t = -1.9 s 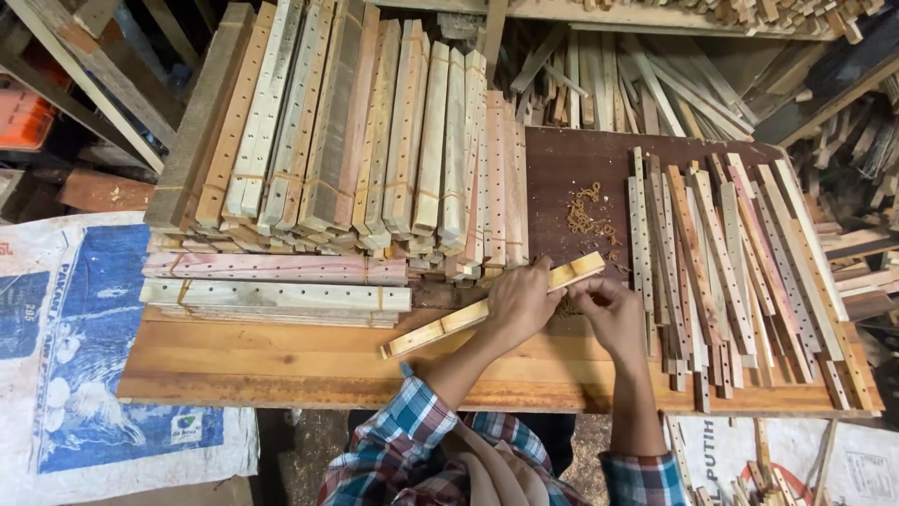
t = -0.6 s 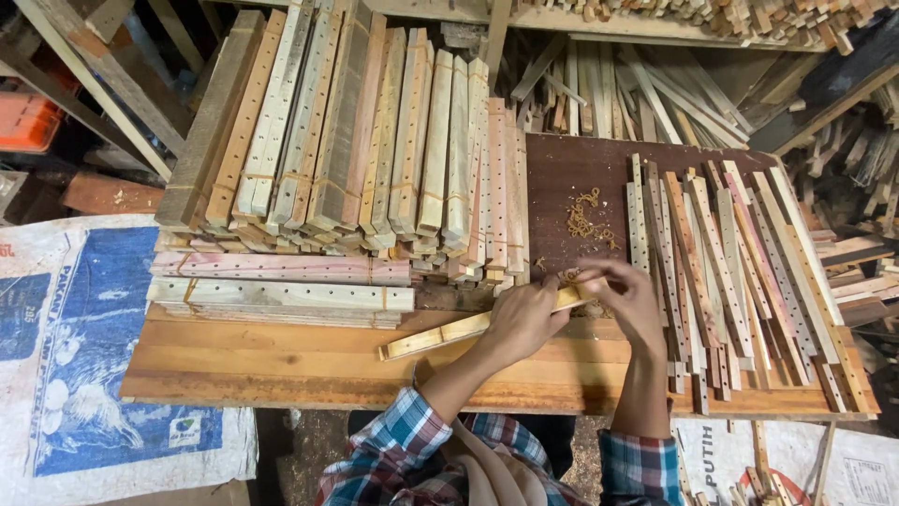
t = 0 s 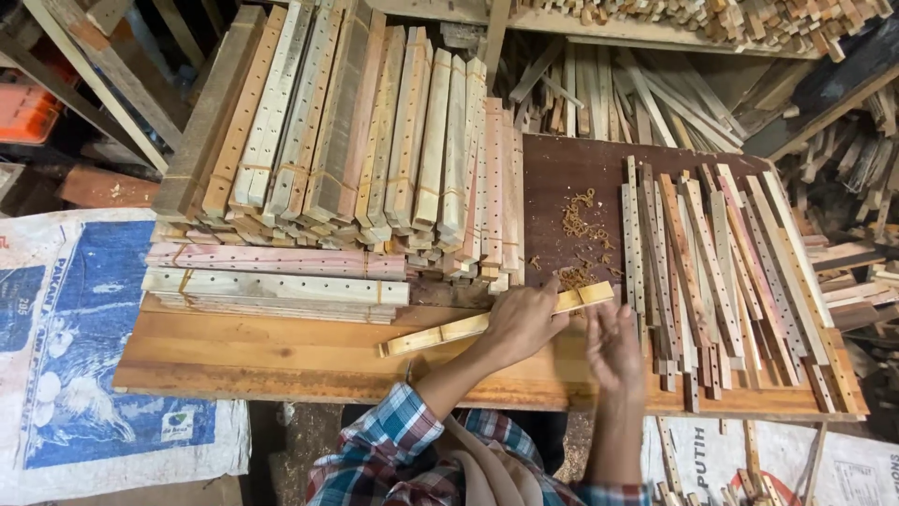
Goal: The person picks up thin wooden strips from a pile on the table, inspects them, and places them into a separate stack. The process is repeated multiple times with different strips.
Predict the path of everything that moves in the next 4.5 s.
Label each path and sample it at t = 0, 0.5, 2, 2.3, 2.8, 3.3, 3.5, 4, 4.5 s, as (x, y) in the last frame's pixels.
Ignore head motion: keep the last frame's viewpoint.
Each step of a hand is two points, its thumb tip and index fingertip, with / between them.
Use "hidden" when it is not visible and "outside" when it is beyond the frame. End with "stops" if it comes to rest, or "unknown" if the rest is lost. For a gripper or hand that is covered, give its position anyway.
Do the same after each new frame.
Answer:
bundle of pink drilled wooden strips: (496, 320) (531, 345) (519, 319) (513, 311) (515, 292) (514, 293) (517, 296) (522, 307) (525, 327)
left hand: (566, 325)/(554, 300) (616, 375)/(609, 343) (549, 327)/(551, 307) (546, 314)/(545, 299) (552, 295)/(541, 280) (545, 294)/(541, 278) (552, 300)/(545, 282) (574, 308)/(556, 300) (585, 330)/(581, 304)
right hand: (624, 308)/(605, 302) (639, 341)/(637, 334) (632, 291)/(627, 282) (615, 269)/(613, 262) (569, 288)/(573, 280) (598, 304)/(597, 323) (610, 307)/(609, 311) (605, 332)/(593, 341) (637, 308)/(630, 307)

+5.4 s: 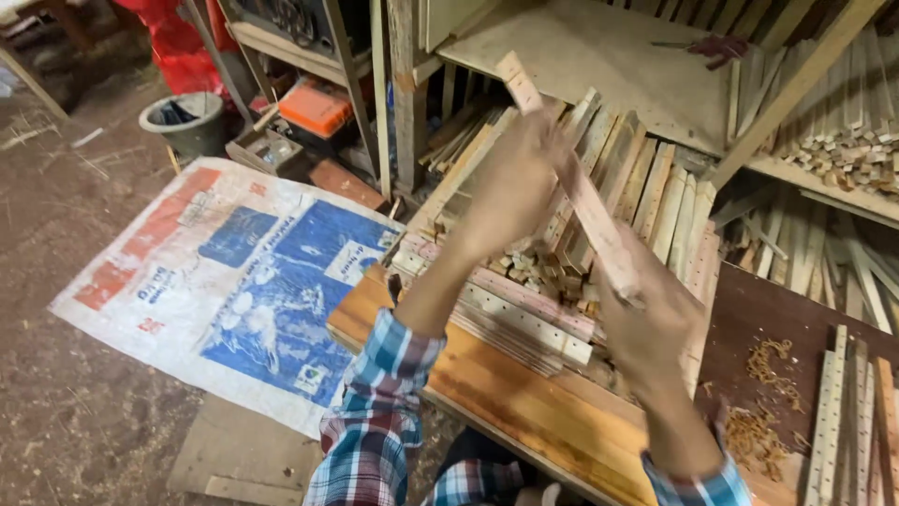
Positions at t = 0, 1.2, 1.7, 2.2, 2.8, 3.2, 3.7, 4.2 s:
bundle of pink drilled wooden strips: (569, 176) (512, 155) stops
bundle of cream and pale pink drilled wooden strips: hidden hidden hidden outside (823, 442) (840, 443) (822, 419) (820, 420)
left hand: (546, 176)/(572, 150) (547, 155)/(541, 116) (832, 470)/(853, 446) outside/(880, 500) (838, 466)/(819, 446) (842, 472)/(822, 436) outside/(872, 502) (838, 456)/(856, 435)
right hand: (602, 263)/(624, 238) (566, 289)/(584, 268) outside outside outside outside outside outside

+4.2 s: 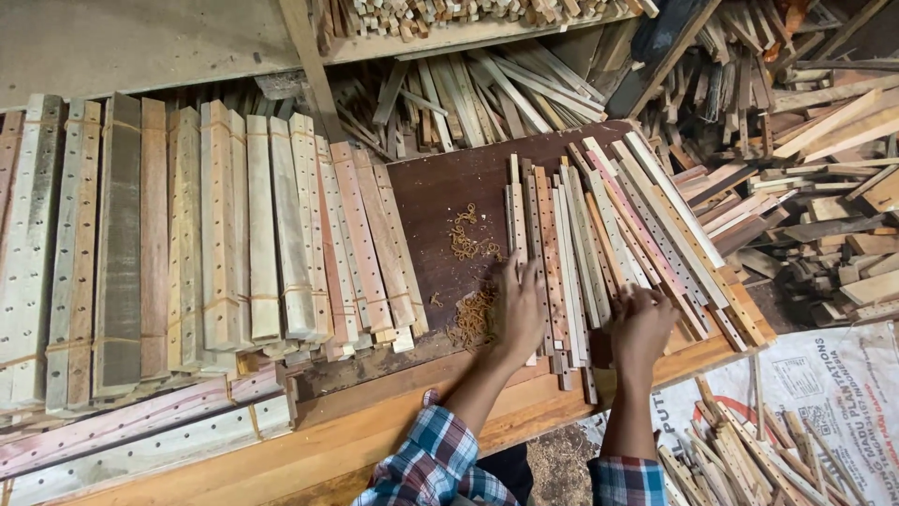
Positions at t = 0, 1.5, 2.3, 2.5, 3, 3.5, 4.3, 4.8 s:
bundle of cream and pale pink drilled wooden strips: (520, 264) (530, 280) (455, 351) (430, 379) (429, 384) (408, 388) (407, 369) (397, 375)
left hand: (539, 289)/(540, 263) (529, 303)/(516, 284) (442, 389)/(440, 364) (416, 411)/(420, 386) (422, 406)/(428, 371) (451, 373)/(452, 347) (456, 355)/(440, 331) (448, 364)/(436, 347)
right hand: (623, 302)/(630, 293) (520, 353)/(530, 324) (490, 371)/(482, 361) (536, 321)/(528, 293) (526, 326)/(524, 311) (542, 310)/(534, 301) (462, 349)/(460, 345) (488, 345)/(489, 332)

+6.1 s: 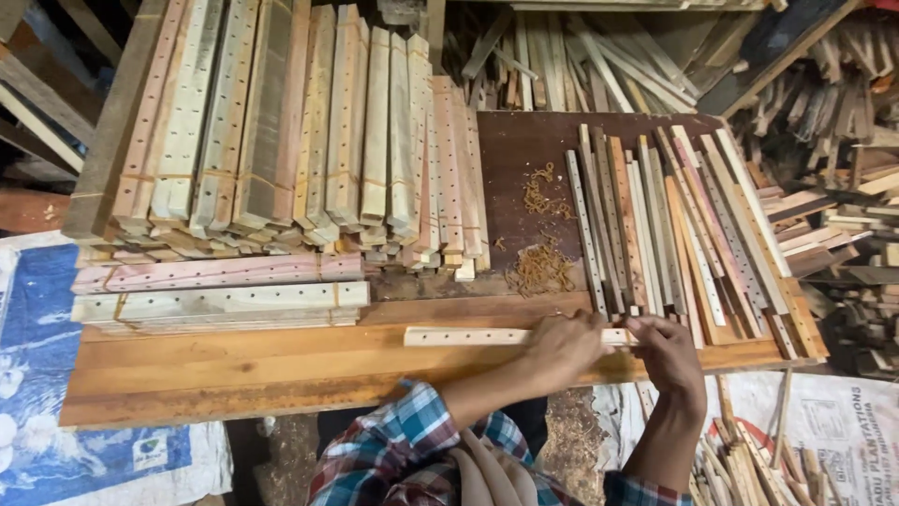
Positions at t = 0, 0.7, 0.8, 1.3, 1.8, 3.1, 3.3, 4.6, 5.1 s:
bundle of cream and pale pink drilled wooden strips: (520, 337) (513, 260) (505, 265) (488, 276) (511, 254) (513, 286) (520, 309) (336, 110) (314, 98)
left hand: (604, 356)/(597, 331) (521, 216)/(530, 213) (525, 226)/(531, 225) (531, 275)/(514, 257) (551, 263)/(532, 234) (563, 276)/(545, 273) (568, 307)/(555, 293) (327, 97)/(350, 76) (341, 126)/(334, 81)
right hand: (626, 320)/(628, 319) (514, 354)/(512, 338) (507, 347)/(502, 336) (574, 263)/(569, 257) (566, 247)/(570, 242) (651, 291)/(615, 304) (649, 278)/(618, 254) (333, 169)/(331, 154) (290, 230)/(278, 190)

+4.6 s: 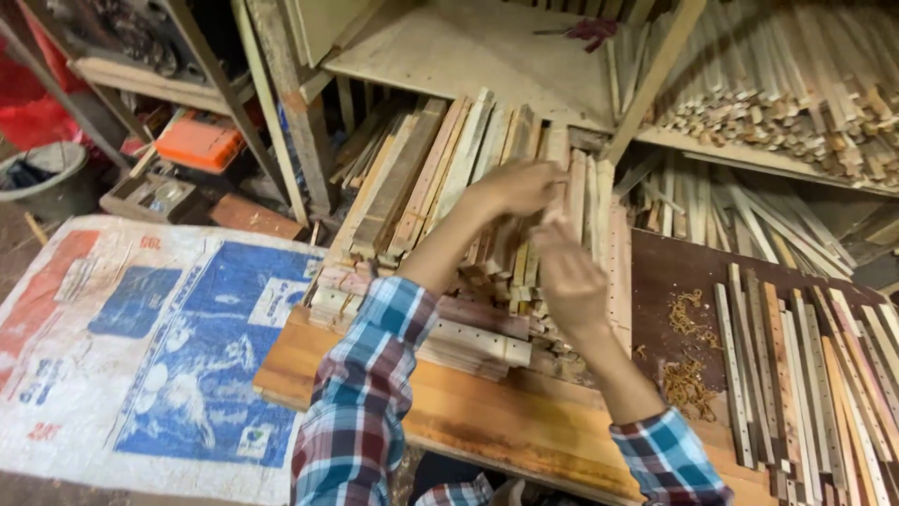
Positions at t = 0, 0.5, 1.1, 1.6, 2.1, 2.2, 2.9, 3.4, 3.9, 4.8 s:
bundle of cream and pale pink drilled wooden strips: (553, 204) (532, 192) stops
bundle of pale greenish drilled wooden strips: hidden hidden hidden (824, 398) (864, 395) (867, 386) (782, 398) (779, 390) (683, 405) (606, 414)
left hand: (558, 194)/(574, 184) (556, 216)/(555, 184) (770, 438)/(778, 402) (790, 461)/(796, 426) (806, 446)/(800, 422) (835, 431)/(818, 414) (789, 395)/(792, 409) (793, 407)/(800, 411) (660, 432)/(665, 406) (675, 443)/(669, 408)
right hand: (541, 245)/(541, 234) (519, 282)/(521, 251) (829, 459)/(831, 455) (819, 454)/(826, 459) (861, 450)/(845, 448) (858, 454)/(826, 450) (861, 473)/(857, 472) (761, 439)/(765, 429) (811, 404)/(834, 384) (742, 416)/(745, 406)

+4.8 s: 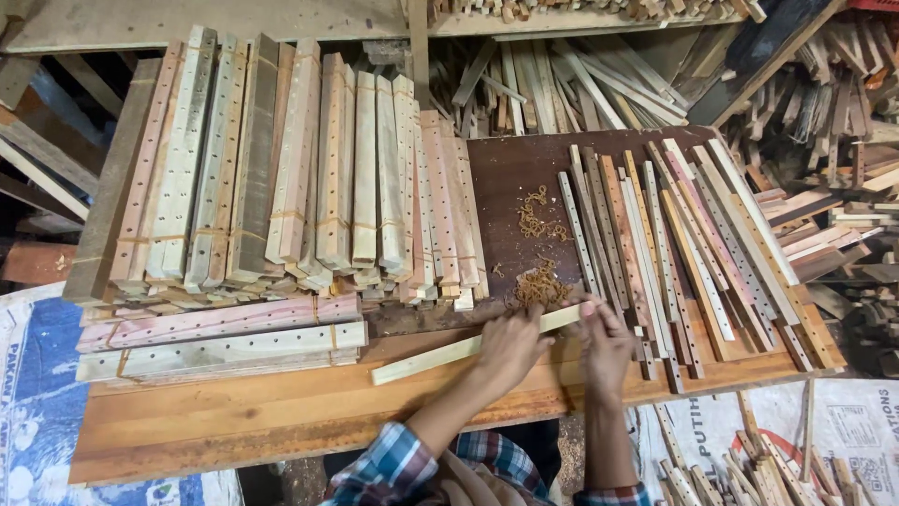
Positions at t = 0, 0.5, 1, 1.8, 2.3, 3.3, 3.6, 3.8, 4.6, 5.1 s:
bundle of pale greenish drilled wooden strips: (485, 344) (465, 331) (477, 322) (473, 340) (479, 343) (594, 261) (556, 250) (545, 252) (483, 319) (481, 311)
left hand: (544, 351)/(535, 319) (528, 316)/(517, 290) (536, 316)/(525, 290) (545, 332)/(528, 313) (555, 324)/(535, 311) (579, 271)/(571, 245) (571, 251)/(570, 234) (560, 254)/(558, 242) (510, 320)/(507, 298) (516, 304)/(502, 290)
right hand: (590, 308)/(594, 295) (570, 296)/(573, 283) (550, 303)/(545, 313) (585, 299)/(585, 280) (618, 328)/(601, 322) (628, 362)/(621, 347) (589, 341)/(566, 339) (555, 350)/(542, 352) (579, 272)/(574, 265) (543, 285)/(543, 284)

